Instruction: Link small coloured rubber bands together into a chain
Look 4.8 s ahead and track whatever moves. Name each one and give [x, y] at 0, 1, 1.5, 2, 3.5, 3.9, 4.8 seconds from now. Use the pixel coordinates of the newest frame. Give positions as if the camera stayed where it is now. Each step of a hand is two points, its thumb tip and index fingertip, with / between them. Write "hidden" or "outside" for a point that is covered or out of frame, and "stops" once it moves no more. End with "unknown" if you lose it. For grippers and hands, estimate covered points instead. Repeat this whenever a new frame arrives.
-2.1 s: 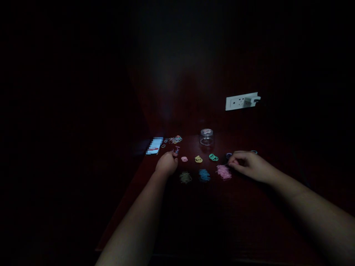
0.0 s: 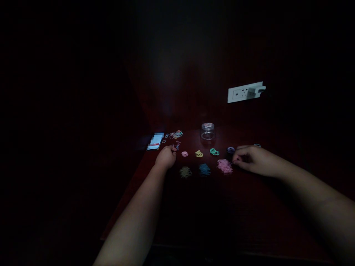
small purple rubber band: [232, 163] [228, 160] [226, 159] [226, 159] [220, 160] stops
small purple rubber band: hidden hidden [170, 148] [171, 147] [218, 160] stops
left hand: [175, 153]/[176, 151] [171, 152]/[174, 151] [170, 152]/[172, 150] [171, 152]/[171, 153] [216, 163]/[216, 158] [216, 161]/[216, 160] [218, 162]/[217, 161]
right hand: [234, 163]/[235, 166] [230, 161]/[230, 163] [230, 161]/[230, 164] [230, 160]/[231, 164] [223, 159]/[224, 164] [222, 160]/[223, 164] [221, 165]/[222, 165]

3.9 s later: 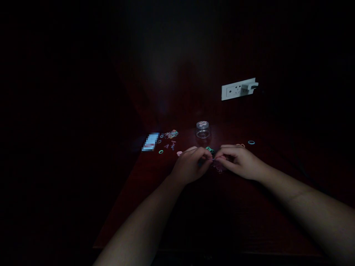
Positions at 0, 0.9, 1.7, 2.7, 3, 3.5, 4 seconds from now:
small purple rubber band: [214, 160] [214, 162] [214, 162] [246, 153] [250, 156] hidden hidden
small purple rubber band: [213, 160] [213, 161] [213, 161] [246, 153] [250, 156] hidden hidden
left hand: [210, 161]/[210, 160] [212, 161]/[212, 160] [211, 162]/[210, 161] [200, 157]/[200, 156] [198, 156]/[198, 155] [196, 155]/[196, 154] [165, 150]/[166, 145]
right hand: [216, 159]/[217, 163] [215, 165]/[216, 164] [217, 163]/[218, 163] [249, 152]/[248, 154] [251, 154]/[251, 155] [252, 156]/[251, 157] [243, 138]/[239, 140]

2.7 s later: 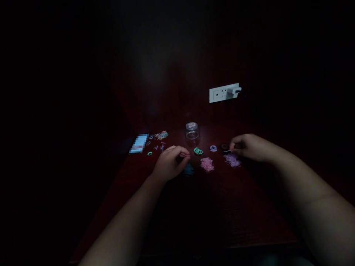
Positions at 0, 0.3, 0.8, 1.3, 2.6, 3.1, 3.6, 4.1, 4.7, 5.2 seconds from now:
left hand: [188, 157]/[188, 156] [187, 156]/[187, 155] [185, 155]/[185, 154] [154, 151]/[155, 146] [157, 151]/[159, 149] [157, 149]/[158, 150] [157, 149]/[157, 150] [155, 148]/[154, 148] [154, 146]/[152, 148] [152, 146]/[150, 147]
right hand: [234, 151]/[233, 153] [235, 153]/[235, 154] [237, 154]/[236, 156] [228, 137]/[225, 140] [221, 142]/[219, 145] [220, 142]/[219, 146] [219, 142]/[218, 146] [219, 143]/[217, 147] stops

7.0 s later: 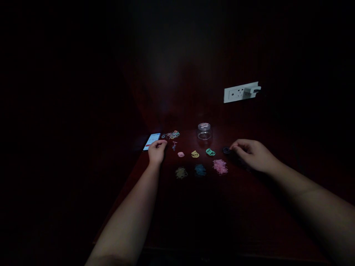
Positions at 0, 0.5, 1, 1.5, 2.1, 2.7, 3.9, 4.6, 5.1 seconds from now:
small purple rubber band: hidden hidden hidden hidden hidden [168, 146] [170, 142] [212, 156] [215, 157]
left hand: [166, 142]/[165, 142] [165, 142]/[165, 141] [165, 142]/[165, 141] [166, 141]/[166, 147] [164, 141]/[165, 140] [166, 142]/[167, 142] [171, 142]/[167, 139] [212, 158]/[210, 154] [216, 159]/[213, 155]
right hand: [232, 147]/[231, 152] [232, 148]/[231, 152] [232, 148]/[231, 152] [231, 148]/[231, 153] [231, 148]/[231, 153] [232, 149]/[230, 153] [231, 149]/[230, 154] [216, 160]/[214, 159] [219, 158]/[217, 157]

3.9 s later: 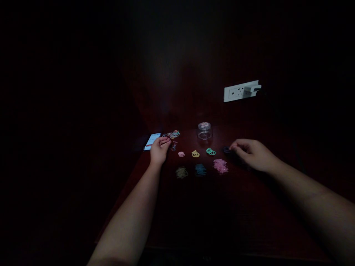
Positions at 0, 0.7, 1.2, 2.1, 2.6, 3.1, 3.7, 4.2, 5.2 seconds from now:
small purple rubber band: [170, 141] [212, 155] [215, 156] [217, 157] [218, 160] [217, 162] [216, 159] [217, 158] [220, 157]
left hand: [171, 142]/[167, 138] [212, 157]/[210, 153] [216, 159]/[213, 154] [217, 161]/[217, 153] [217, 164]/[220, 160] [215, 162]/[219, 162] [213, 160]/[214, 161] [213, 161]/[212, 160] [209, 160]/[208, 162]
right hand: [231, 148]/[231, 152] [216, 159]/[214, 158] [219, 157]/[217, 156] [219, 159]/[221, 163] [219, 163]/[224, 166] [218, 162]/[222, 163] [219, 159]/[221, 163] [221, 159]/[221, 163] [224, 157]/[227, 162]

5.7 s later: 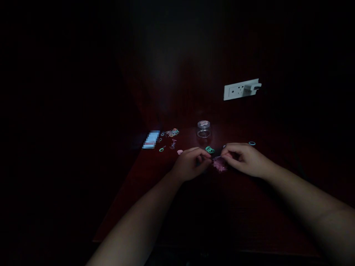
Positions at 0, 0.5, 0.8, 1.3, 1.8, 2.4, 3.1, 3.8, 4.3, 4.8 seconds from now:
small purple rubber band: [217, 157] [246, 153] [248, 155] hidden hidden hidden hidden hidden hidden hidden
small purple rubber band: hidden hidden hidden hidden hidden [172, 138] [215, 155] [215, 158] stops
left hand: [210, 161]/[210, 158] [204, 160]/[204, 161] [201, 159]/[200, 161] [166, 144]/[169, 142] [163, 149]/[164, 143] [172, 140]/[173, 137] [213, 158]/[212, 152] [211, 159]/[211, 160] stops
right hand: [224, 157]/[225, 161] [249, 153]/[250, 157] [251, 156]/[252, 159] [253, 151]/[250, 152] [249, 142]/[246, 145] [239, 144]/[237, 145] [216, 158]/[217, 161] stops

